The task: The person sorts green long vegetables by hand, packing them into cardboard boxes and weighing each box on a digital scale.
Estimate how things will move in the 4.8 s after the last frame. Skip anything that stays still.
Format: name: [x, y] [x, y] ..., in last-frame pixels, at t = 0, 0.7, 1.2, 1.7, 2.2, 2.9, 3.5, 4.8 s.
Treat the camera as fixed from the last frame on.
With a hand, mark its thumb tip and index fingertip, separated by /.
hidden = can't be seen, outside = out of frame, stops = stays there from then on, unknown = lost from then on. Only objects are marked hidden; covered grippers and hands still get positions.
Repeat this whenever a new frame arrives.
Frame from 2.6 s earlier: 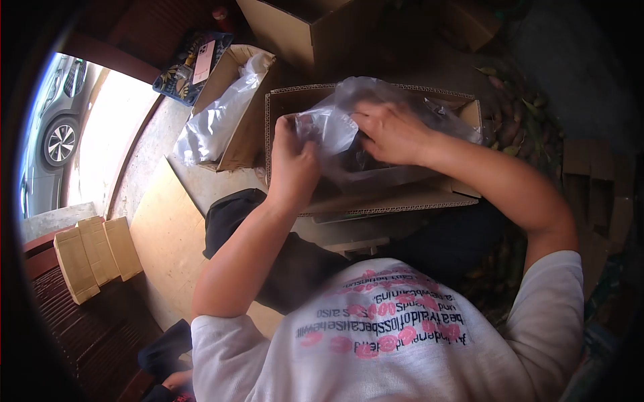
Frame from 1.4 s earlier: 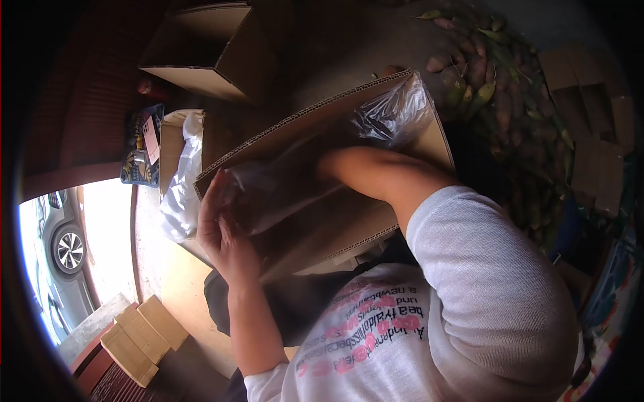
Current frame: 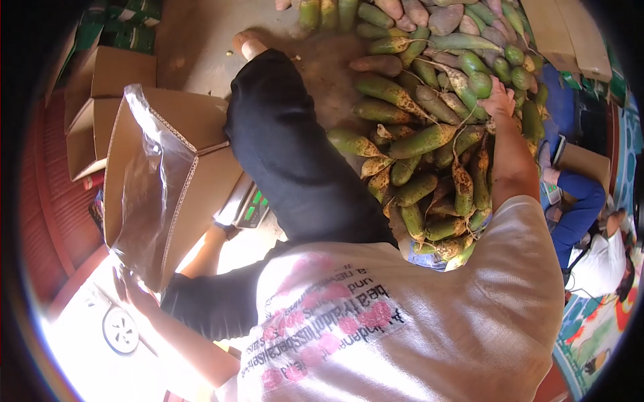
clear plastic liner bag: [149, 186] [147, 182] [147, 182] [145, 200] [145, 200] [145, 200] [145, 200] [149, 222]
green radish with long root: [476, 78] [446, 101] [431, 123] [428, 112] [448, 87] [459, 105] [453, 87] [159, 209]
left hand: [124, 270]/[118, 264] [124, 265]/[115, 260] [123, 271]/[113, 268] [147, 248]/[117, 233] [429, 111]/[416, 86] [408, 68]/[395, 76] [380, 94]/[361, 61] [143, 270]/[145, 260]
right hand: [481, 102]/[492, 77] [443, 79]/[440, 73] [442, 112]/[415, 108] [429, 98]/[417, 87] [437, 84]/[440, 44] [467, 125]/[468, 63] [456, 98]/[446, 57] [169, 210]/[156, 202]

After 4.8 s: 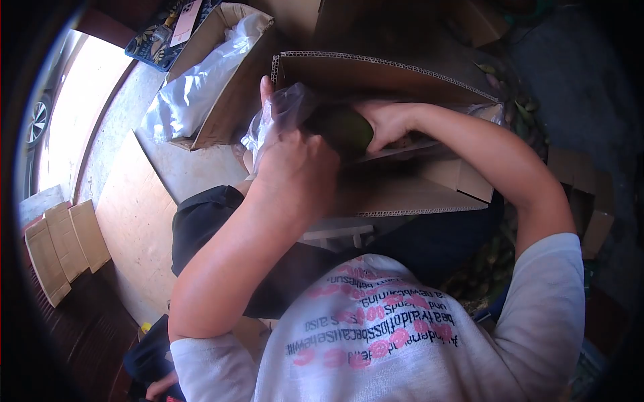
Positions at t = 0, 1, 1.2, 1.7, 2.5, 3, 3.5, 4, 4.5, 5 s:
clear plastic liner bag: [372, 146] [367, 117] [369, 111] [376, 107] [372, 99] [439, 159] stops
thick green radish: [419, 283] [419, 283] [419, 283] [419, 283] [412, 282] [497, 289] [494, 281] [513, 281] [522, 281] [534, 277]
left hand: [318, 173]/[312, 160] [285, 164]/[275, 148] [293, 163]/[290, 149] [308, 156]/[311, 142] [317, 114]/[308, 98] [521, 271]/[519, 253] [507, 255]/[498, 246] [500, 256]/[505, 241] [517, 268]/[516, 263] [527, 276]/[527, 257]
right hand: [373, 156]/[338, 117] [560, 234]/[565, 214] [510, 274]/[513, 265] [445, 302]/[450, 296] [413, 291]/[418, 272] [495, 289]/[486, 271] [491, 287]/[495, 265] [525, 275]/[512, 266] [534, 280]/[527, 264] [546, 276]/[540, 256]

